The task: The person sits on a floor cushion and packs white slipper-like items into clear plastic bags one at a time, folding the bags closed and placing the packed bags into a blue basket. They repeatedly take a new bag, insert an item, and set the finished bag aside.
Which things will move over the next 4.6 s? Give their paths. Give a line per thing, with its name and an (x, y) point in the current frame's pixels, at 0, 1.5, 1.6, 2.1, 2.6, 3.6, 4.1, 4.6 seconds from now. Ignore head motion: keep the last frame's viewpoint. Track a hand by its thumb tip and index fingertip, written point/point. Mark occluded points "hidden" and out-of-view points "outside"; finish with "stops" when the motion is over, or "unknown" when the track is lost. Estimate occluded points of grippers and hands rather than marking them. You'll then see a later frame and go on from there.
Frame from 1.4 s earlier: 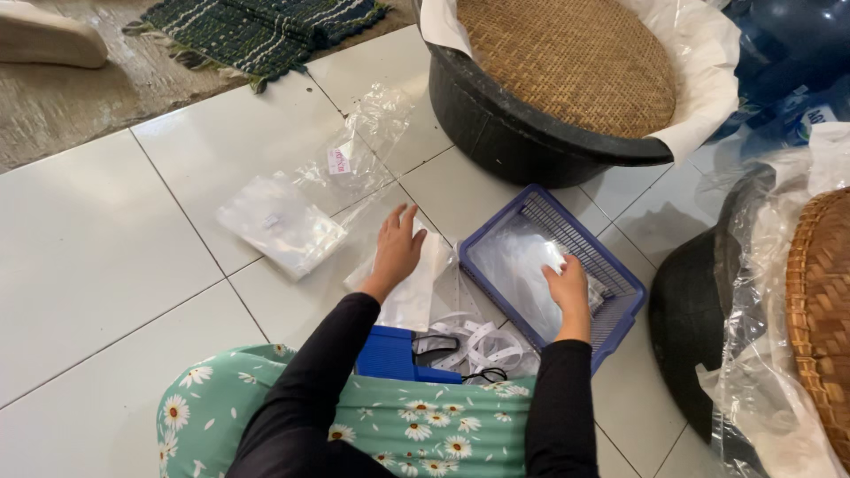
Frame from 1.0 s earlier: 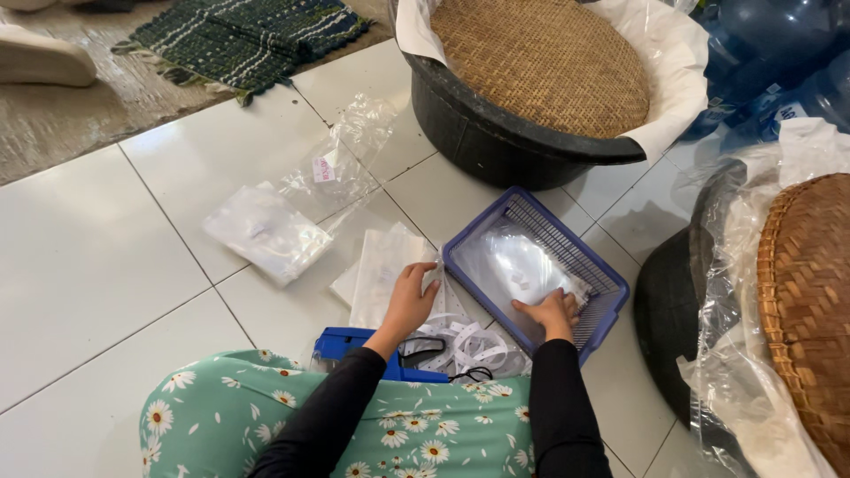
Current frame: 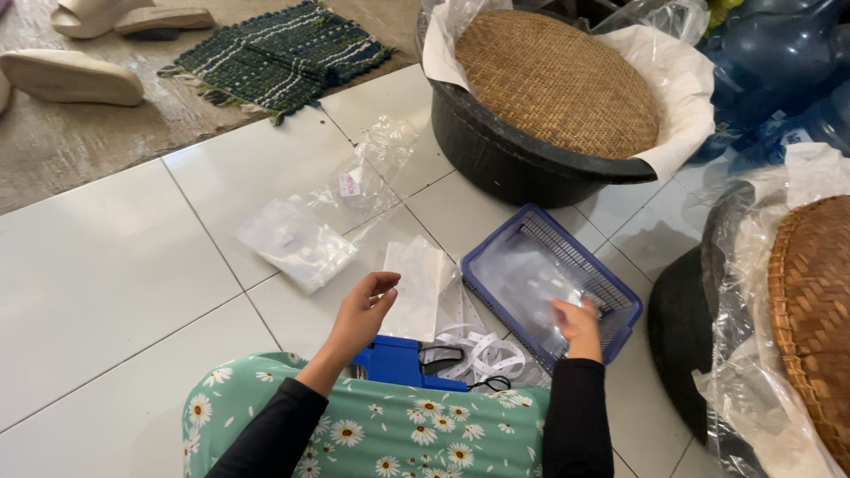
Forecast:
bunch of clear plastic bags: (538, 288) (324, 256) (322, 253) (410, 282) (305, 255) (331, 263) (399, 278) (403, 283)
left hand: (392, 292)/(395, 278) (320, 262)/(320, 247) (338, 266)/(337, 249) (390, 279)/(396, 271) (299, 260)/(303, 251) (320, 262)/(316, 253) (369, 268)/(370, 265) (363, 264)/(358, 254)
right hand: (552, 295)/(567, 287) (424, 308)/(454, 283) (427, 299)/(455, 279) (445, 279)/(444, 278) (432, 291)/(445, 288) (449, 288)/(451, 289) (430, 289)/(428, 284) (436, 290)/(453, 280)

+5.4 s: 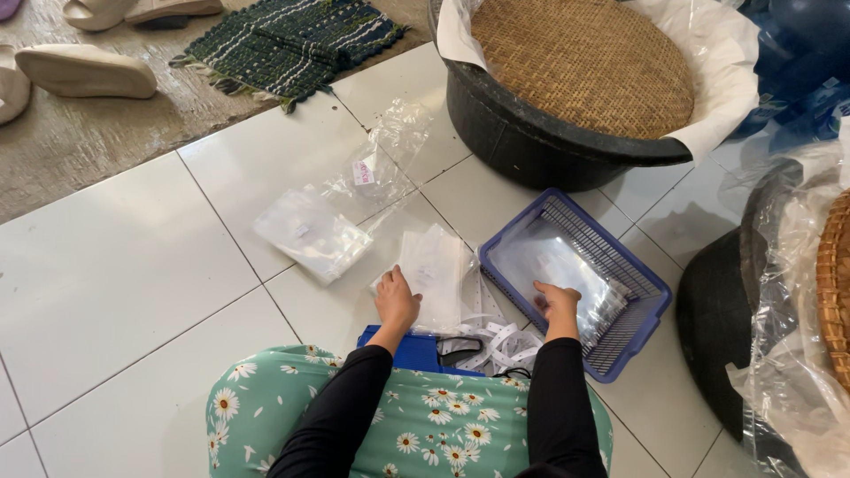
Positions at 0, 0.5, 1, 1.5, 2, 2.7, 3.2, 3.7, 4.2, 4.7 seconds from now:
bunch of clear plastic bags: (551, 268) (576, 262) (508, 273) (533, 232) (492, 239) (437, 251) (353, 222) (432, 260) (427, 270) (434, 274)
left hand: (421, 295)/(395, 263) (435, 271)/(417, 249) (433, 257)/(412, 217) (415, 255)/(420, 249) (423, 241)/(422, 232) (413, 253)/(418, 236) (353, 220)/(342, 203) (406, 252)/(404, 237) (402, 246)/(389, 232) (419, 284)/(398, 256)
right hand: (532, 276)/(556, 286) (572, 282)/(579, 272) (529, 304)/(526, 290) (538, 276)/(533, 261) (506, 278)/(505, 265) (474, 272)/(475, 268) (456, 288)/(463, 281) (461, 274)/(461, 267) (473, 270)/(485, 265) (559, 268)/(551, 286)

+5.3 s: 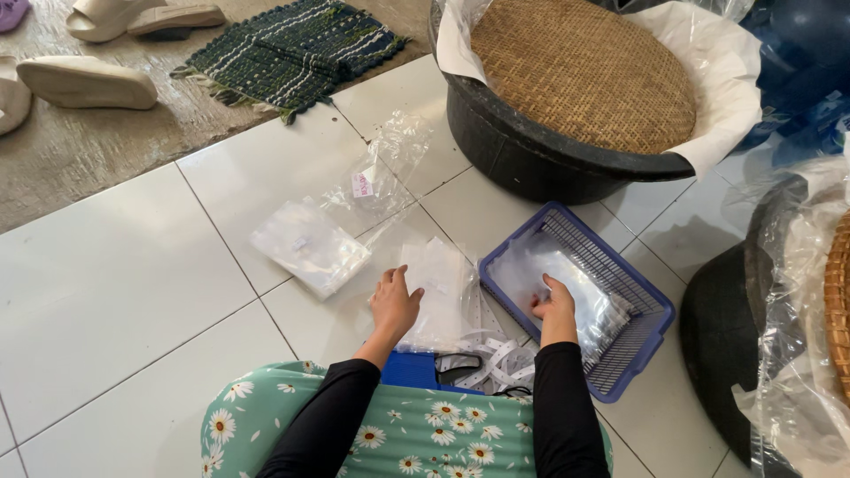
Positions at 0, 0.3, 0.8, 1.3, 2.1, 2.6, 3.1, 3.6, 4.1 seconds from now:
bunch of clear plastic bags: (534, 276) (534, 271) (529, 262) (543, 272) (550, 260) (437, 268) (350, 249) (411, 265) (424, 276)
left hand: (419, 291)/(404, 266) (420, 285)/(404, 263) (419, 283)/(407, 264) (527, 253)/(502, 232) (533, 279)/(528, 251) (423, 275)/(429, 258) (337, 244)/(337, 232) (379, 248)/(376, 240) (381, 256)/(385, 244)
right hand: (543, 266)/(544, 271) (543, 268)/(539, 269) (531, 256)/(525, 260) (526, 266)/(523, 269) (546, 265)/(541, 261) (462, 280)/(469, 274) (483, 281)/(490, 266) (466, 275)/(470, 267) (461, 288)/(460, 286)

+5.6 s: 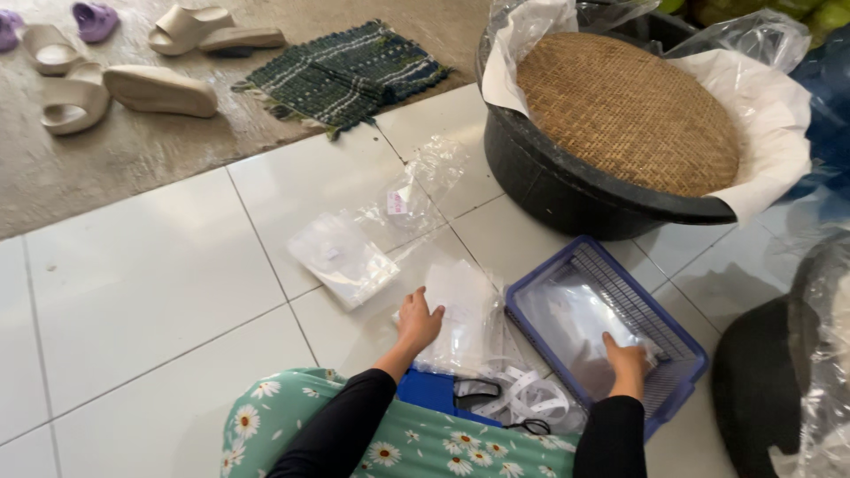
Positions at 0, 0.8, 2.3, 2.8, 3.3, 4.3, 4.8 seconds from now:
bunch of clear plastic bags: (584, 325) (579, 332) (633, 302) (483, 319) (347, 222) (399, 239) (405, 233)
left hand: (442, 308)/(422, 286) (431, 313)/(415, 291) (432, 280)/(464, 280) (454, 329)/(472, 306) (325, 244)/(317, 216) (387, 260)/(381, 232) (396, 260)/(389, 231)
right hand: (603, 334)/(641, 345) (604, 345)/(617, 337) (696, 336)/(718, 325) (538, 298)/(534, 290) (503, 311)/(500, 298) (502, 303)/(502, 297) (490, 302)/(496, 296)

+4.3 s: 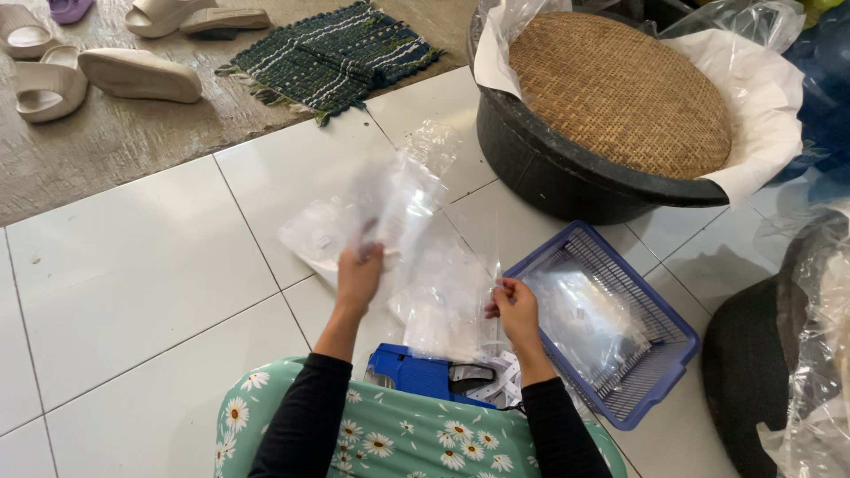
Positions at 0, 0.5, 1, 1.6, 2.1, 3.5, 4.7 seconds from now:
bunch of clear plastic bags: (392, 226) (397, 220) (449, 257) (358, 196) (444, 232) (448, 302) (362, 184)
left hand: (380, 248)/(374, 219) (389, 247)/(382, 218) (419, 269)/(424, 241) (359, 231)/(341, 210) (428, 263)/(417, 234) (417, 288)/(437, 261) (351, 231)/(334, 203)
right hand: (496, 288)/(496, 283) (484, 288)/(490, 282) (497, 291)/(515, 262) (487, 312)/(489, 309) (506, 280)/(498, 275) (531, 280)/(528, 271) (486, 320)/(491, 321)

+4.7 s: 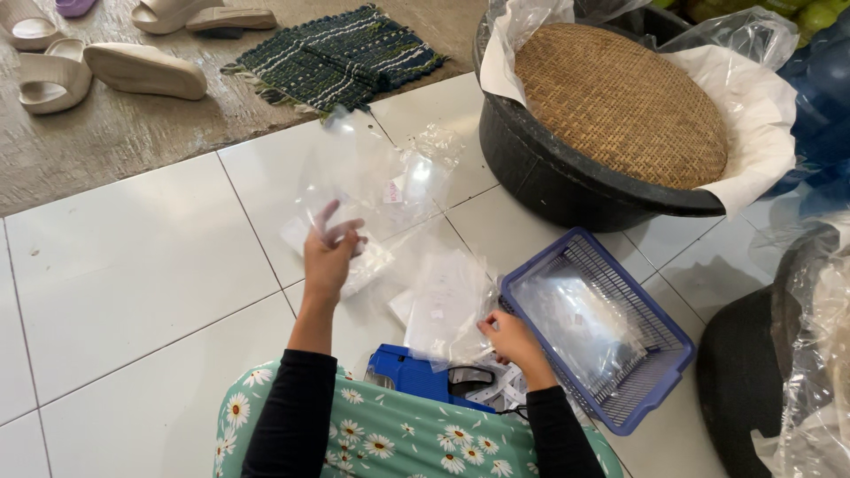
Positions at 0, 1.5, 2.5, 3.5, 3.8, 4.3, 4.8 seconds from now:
bunch of clear plastic bags: (365, 186) (426, 218) (453, 302) (449, 304) (449, 304) (449, 304) hidden
bunch of clear plastic bags: hidden hidden hidden (576, 317) (575, 316) (576, 300) (467, 278)
left hand: (353, 232)/(337, 203) (419, 257)/(405, 225) (427, 287)/(433, 263) (432, 284)/(411, 256) (429, 285)/(410, 259) (431, 283)/(418, 260) (446, 285)/(457, 271)
right hand: (484, 324)/(489, 325) (487, 295)/(475, 287) (512, 290)/(515, 273) (597, 324)/(633, 348) (599, 328)/(589, 338) (571, 299)/(568, 292) (503, 289)/(503, 285)

